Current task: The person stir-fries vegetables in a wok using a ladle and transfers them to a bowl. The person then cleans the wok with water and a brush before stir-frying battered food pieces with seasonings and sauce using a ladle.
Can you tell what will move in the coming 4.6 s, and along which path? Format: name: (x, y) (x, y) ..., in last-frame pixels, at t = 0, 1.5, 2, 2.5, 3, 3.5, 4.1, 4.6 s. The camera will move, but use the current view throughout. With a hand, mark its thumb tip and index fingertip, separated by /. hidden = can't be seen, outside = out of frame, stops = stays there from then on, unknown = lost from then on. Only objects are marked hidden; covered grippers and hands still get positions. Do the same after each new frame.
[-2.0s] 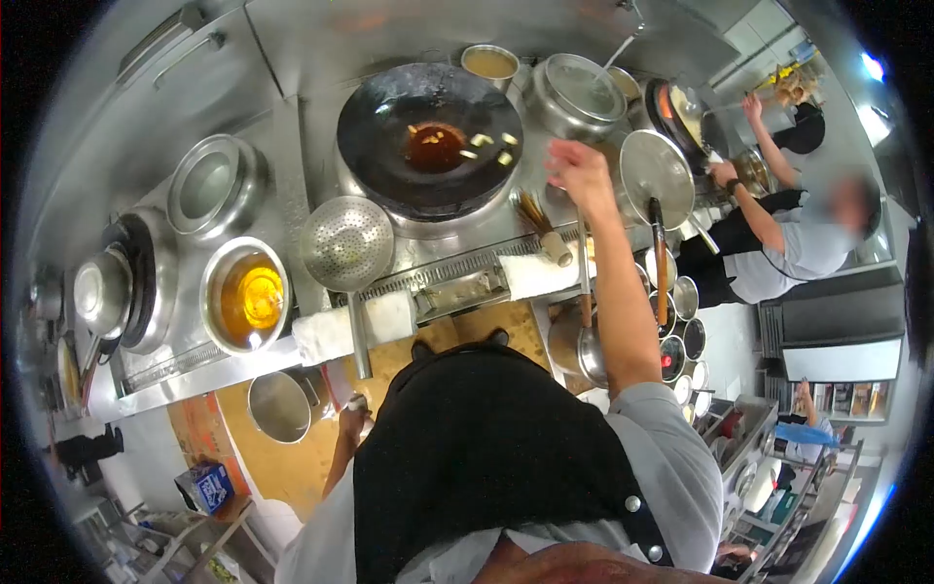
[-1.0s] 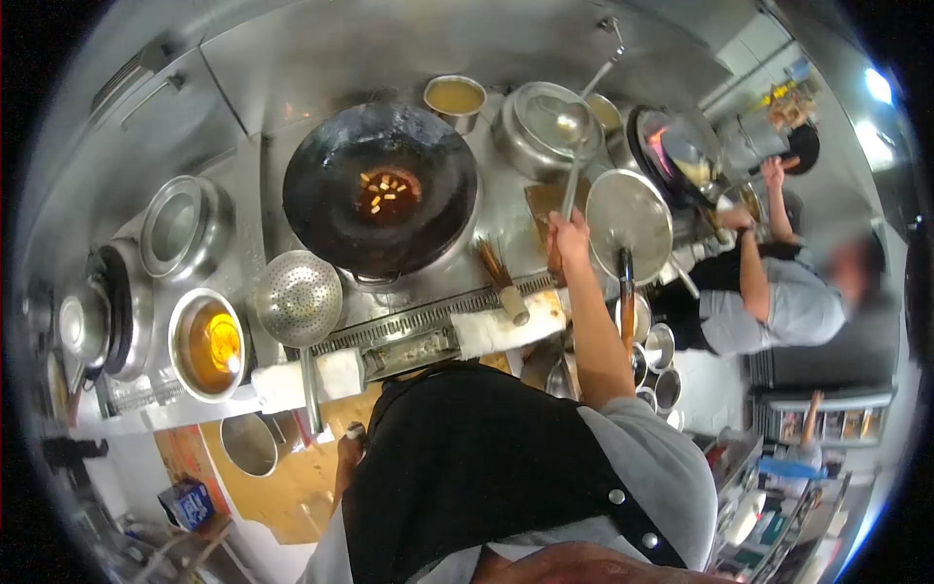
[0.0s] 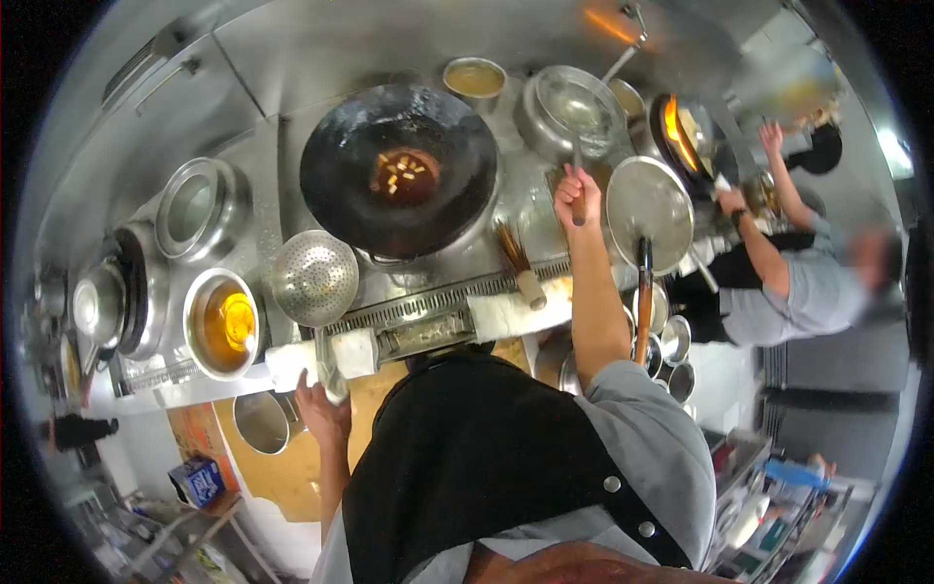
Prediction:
long steel ladle with wooden handle: (576, 150) (700, 276) (673, 255) (669, 264) (682, 284) (706, 289) (708, 284) (681, 263)
mesh strainer with wooden handle: (648, 231) (513, 148) (529, 196) (535, 195) (548, 155) (619, 206) (640, 168) (648, 144)
small white cloth: (334, 388) (558, 287) (539, 298) (545, 295) (573, 291) (626, 307) (639, 248) (640, 209)
battered food pieces: hidden (631, 233) (631, 233) (624, 219) (641, 215) (666, 212) (674, 175) (681, 159)
left hand: (344, 393)/(324, 380) (570, 309)/(562, 284) (547, 317)/(539, 296) (553, 312)/(545, 292) (579, 310)/(574, 287) (633, 323)/(629, 302) (650, 265)/(639, 249) (654, 222)/(640, 208)
right hand: (581, 170)/(573, 167) (695, 328)/(705, 303) (688, 306)/(687, 285) (684, 288)/(683, 292) (689, 321)/(680, 314) (707, 337)/(700, 317) (706, 335)/(705, 315) (698, 308)/(697, 280)

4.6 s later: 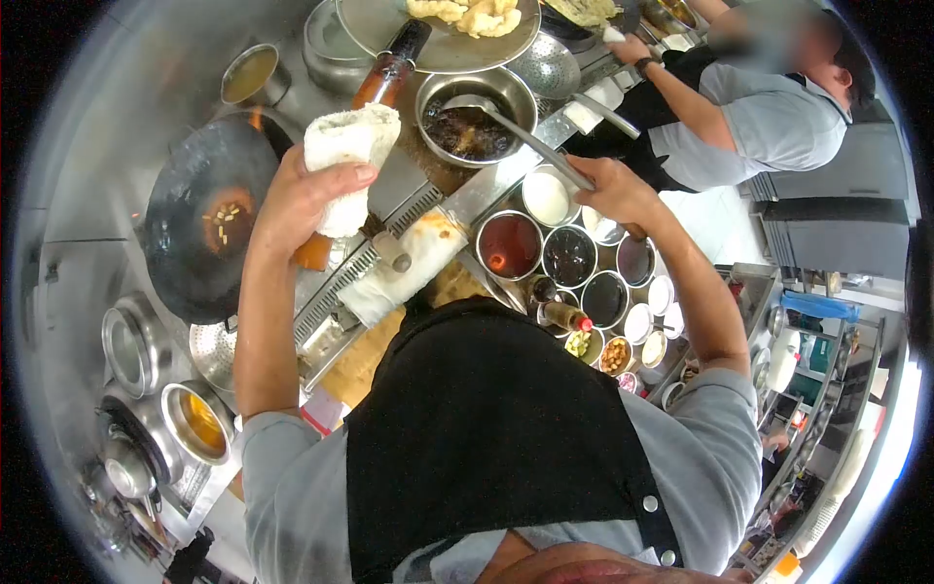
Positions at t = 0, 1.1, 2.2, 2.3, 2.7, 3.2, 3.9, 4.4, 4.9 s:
long steel ladle with wooden handle: (534, 145) (525, 173) (584, 92) (598, 81) (613, 65) (558, 112) (413, 205) (439, 258) (432, 246)
mesh strainer with wooden handle: (426, 20) (364, 82) (453, 105) (455, 84) (463, 98) (438, 158) (176, 276) (421, 135) (487, 122)
small white cloth: (349, 158) (350, 246) (457, 264) (460, 272) (466, 289) (421, 320) (255, 351) (462, 304) (346, 316)
battered food pieces: (470, 13) (388, 57) (477, 72) (482, 50) (488, 56) (458, 101) (229, 218) stops
left hand: (368, 167)/(366, 146) (376, 262)/(361, 222) (479, 288)/(470, 260) (484, 290)/(471, 257) (493, 311)/(481, 272) (440, 330)/(445, 311) (272, 367)/(254, 364) (486, 311)/(475, 286) (361, 320)/(363, 304)
right hand: (583, 196)/(571, 156) (582, 217)/(568, 214) (635, 212)/(629, 164) (655, 213)/(646, 160) (678, 203)/(663, 148) (602, 232)/(603, 183) (464, 280)/(458, 241) (492, 325)/(488, 303) (518, 416)/(521, 406)

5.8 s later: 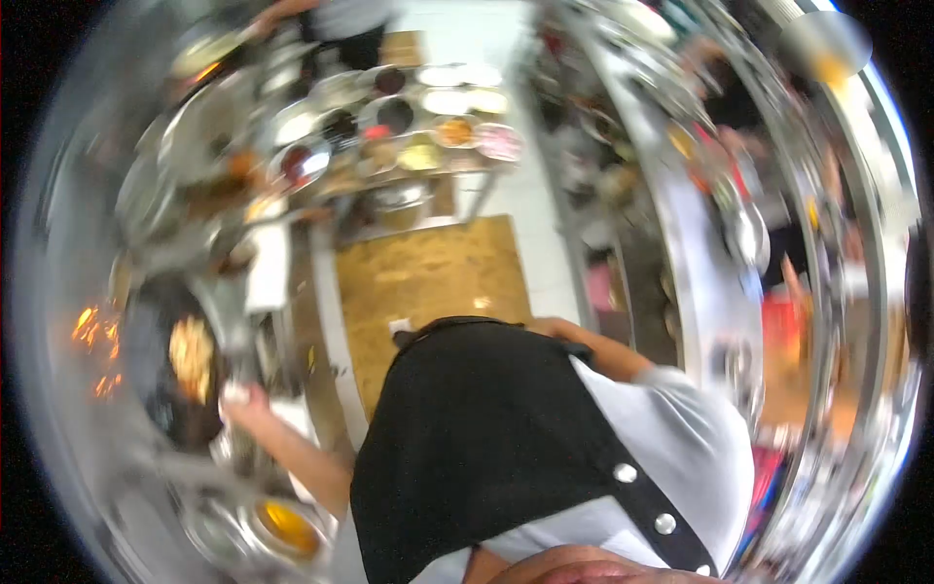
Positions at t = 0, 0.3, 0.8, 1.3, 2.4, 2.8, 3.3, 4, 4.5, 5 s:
black wok: (175, 359) (207, 355) (223, 361) stops
small white cloth: (235, 394) (278, 380) (409, 358) (447, 392) (439, 493) (414, 482) (452, 440) (522, 354) (463, 406) (402, 455)
small steel bowl: hidden (750, 357) (759, 360) (767, 333) (107, 429) (249, 424) (447, 354) (745, 417) hidden hidden
battered food pieces: (191, 355) (227, 358) (246, 359) stops
sliced carrot and green vegetables: hidden (752, 359) (753, 358) (756, 332) (236, 385) stops
left hand: (221, 395)/(222, 387) (265, 373)/(270, 371) (407, 340)/(409, 343) (464, 395)/(452, 389) (433, 485)/(431, 485) (420, 476)/(414, 476) (444, 473)/(438, 471) (530, 356)/(522, 351) (479, 387)/(473, 384) (396, 448)/(395, 441)
right hand: (511, 336)/(507, 330) (565, 318)/(566, 316) (737, 363)/(745, 360) (747, 349)/(750, 343) (92, 390)/(98, 411) (249, 386)/(249, 389) (453, 328)/(453, 330) (720, 421)/(719, 425) (678, 329)/(682, 313) (526, 325)/(530, 319)

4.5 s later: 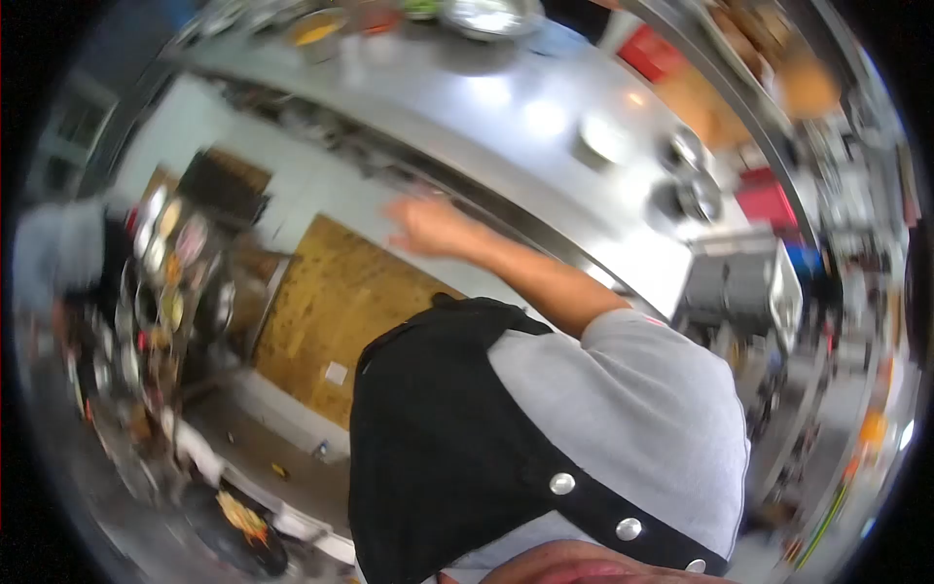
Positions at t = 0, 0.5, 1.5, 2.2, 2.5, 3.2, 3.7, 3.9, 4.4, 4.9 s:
black wok: (233, 526) (233, 526) (233, 560) (223, 552) stops
long steel ladle with wooden handle: (176, 430) (176, 430) (144, 489) (129, 487) (161, 466) (117, 356) (122, 357) (124, 361) (122, 366) (105, 360)
small white cloth: (341, 443) (348, 502) (246, 555) (237, 555) (239, 555) (156, 440) (132, 397) (134, 387) (131, 397) (179, 446)
battered food pieces: (241, 515) (241, 515) (234, 549) (223, 547) stops
sliced carrot and green vegetables: (256, 529) (256, 529) (257, 564) (243, 558) stops
left hand: (341, 419)/(343, 415) (338, 502)/(338, 496) (240, 554)/(244, 553) (231, 553)/(233, 553) (234, 556)/(235, 552) (152, 434)/(155, 434) (137, 393)/(142, 401) (137, 386)/(136, 393) (135, 395)/(134, 402) (176, 438)/(182, 450)
right hand: (394, 237)/(386, 213) (332, 336)/(336, 324) (152, 499)/(152, 496) (144, 499)/(141, 495) (171, 475)/(165, 471) (119, 360)/(112, 351) (123, 358)/(117, 348) (125, 363)/(120, 354) (119, 373)/(122, 364) (102, 361)/(107, 360)

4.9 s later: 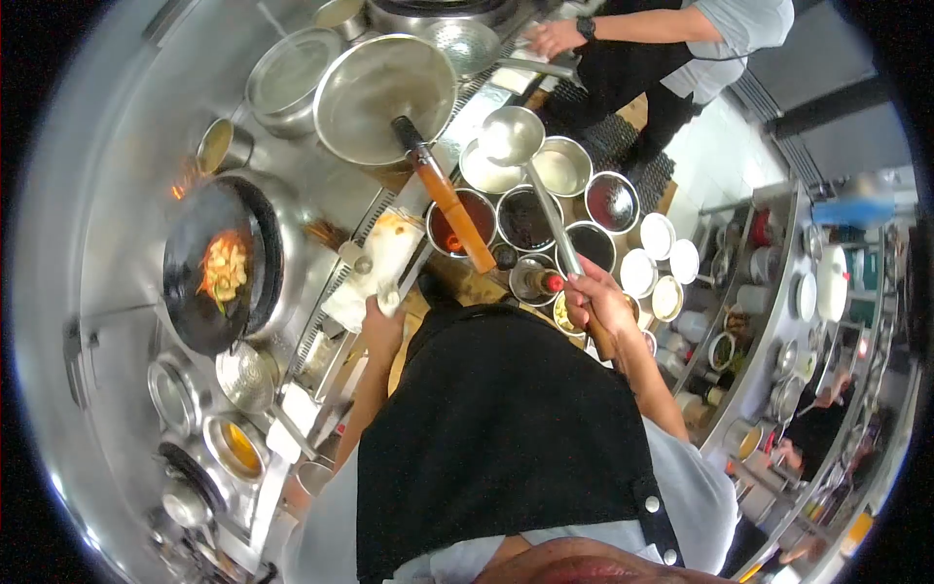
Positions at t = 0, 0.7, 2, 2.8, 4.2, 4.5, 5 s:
black wok: (209, 267) (209, 267) (206, 282) (200, 305) (186, 308) stops
long steel ladle with wooden handle: (547, 207) (233, 310) (255, 315) (235, 352) (213, 310) (230, 318) (257, 291)
small white cloth: (388, 299) (317, 399) (242, 344) (230, 368) (286, 418) (260, 427) (233, 348)
battered food pieces: (226, 267) (226, 267) (217, 262) (222, 293) (215, 259) (215, 259) (222, 269)
left hand: (404, 306)/(379, 295) (330, 405)/(314, 398) (233, 335)/(235, 334) (227, 360)/(228, 359) (281, 411)/(285, 401) (254, 421)/(256, 413) (219, 340)/(224, 334)
right hand: (573, 276)/(562, 257) (271, 328)/(265, 323) (315, 348)/(292, 323) (282, 375)/(261, 339) (248, 326)/(227, 300) (274, 342)/(247, 318) (310, 325)/(286, 293)

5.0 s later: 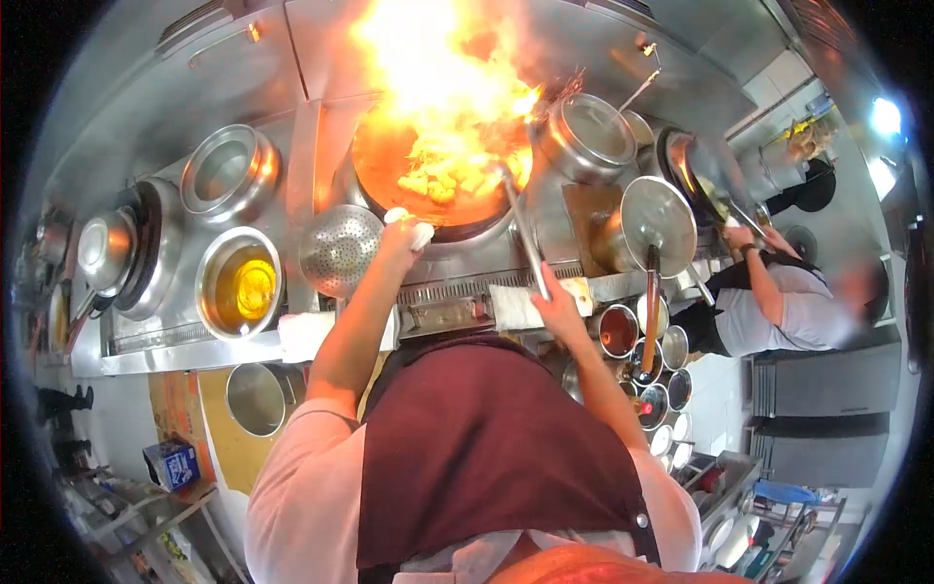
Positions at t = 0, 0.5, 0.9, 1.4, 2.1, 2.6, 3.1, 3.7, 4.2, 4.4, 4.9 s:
black wok: (442, 158) (431, 191) (435, 161) (431, 154) (438, 162) (439, 208) (467, 292) stops
long steel ladle with wooden handle: (522, 231) (493, 226) (488, 226) (487, 257) (480, 248) (507, 284) (618, 378) (629, 403) (628, 398) (637, 399) (632, 375)
small white cloth: (410, 226) (402, 292) (407, 243) (408, 228) (409, 234) (404, 296) (417, 379) stops
battered food pieces: (445, 168) (457, 127) (435, 160) (425, 164) (425, 178) (426, 206) (446, 289) (454, 297) stops
left hand: (414, 206)/(416, 209) (409, 284)/(408, 276) (415, 236)/(412, 231) (415, 208)/(417, 214) (418, 226)/(418, 225) (412, 284)/(413, 284) (425, 371)/(425, 368) stops
right hand: (534, 296)/(546, 260) (505, 287)/(514, 245) (512, 281)/(514, 242) (514, 331)/(520, 289) (518, 308)/(515, 269) (520, 357)/(530, 328) (600, 430)/(600, 412) (609, 430)/(609, 421) (608, 424)/(606, 419) (622, 422)/(619, 425) (632, 402)/(624, 397)

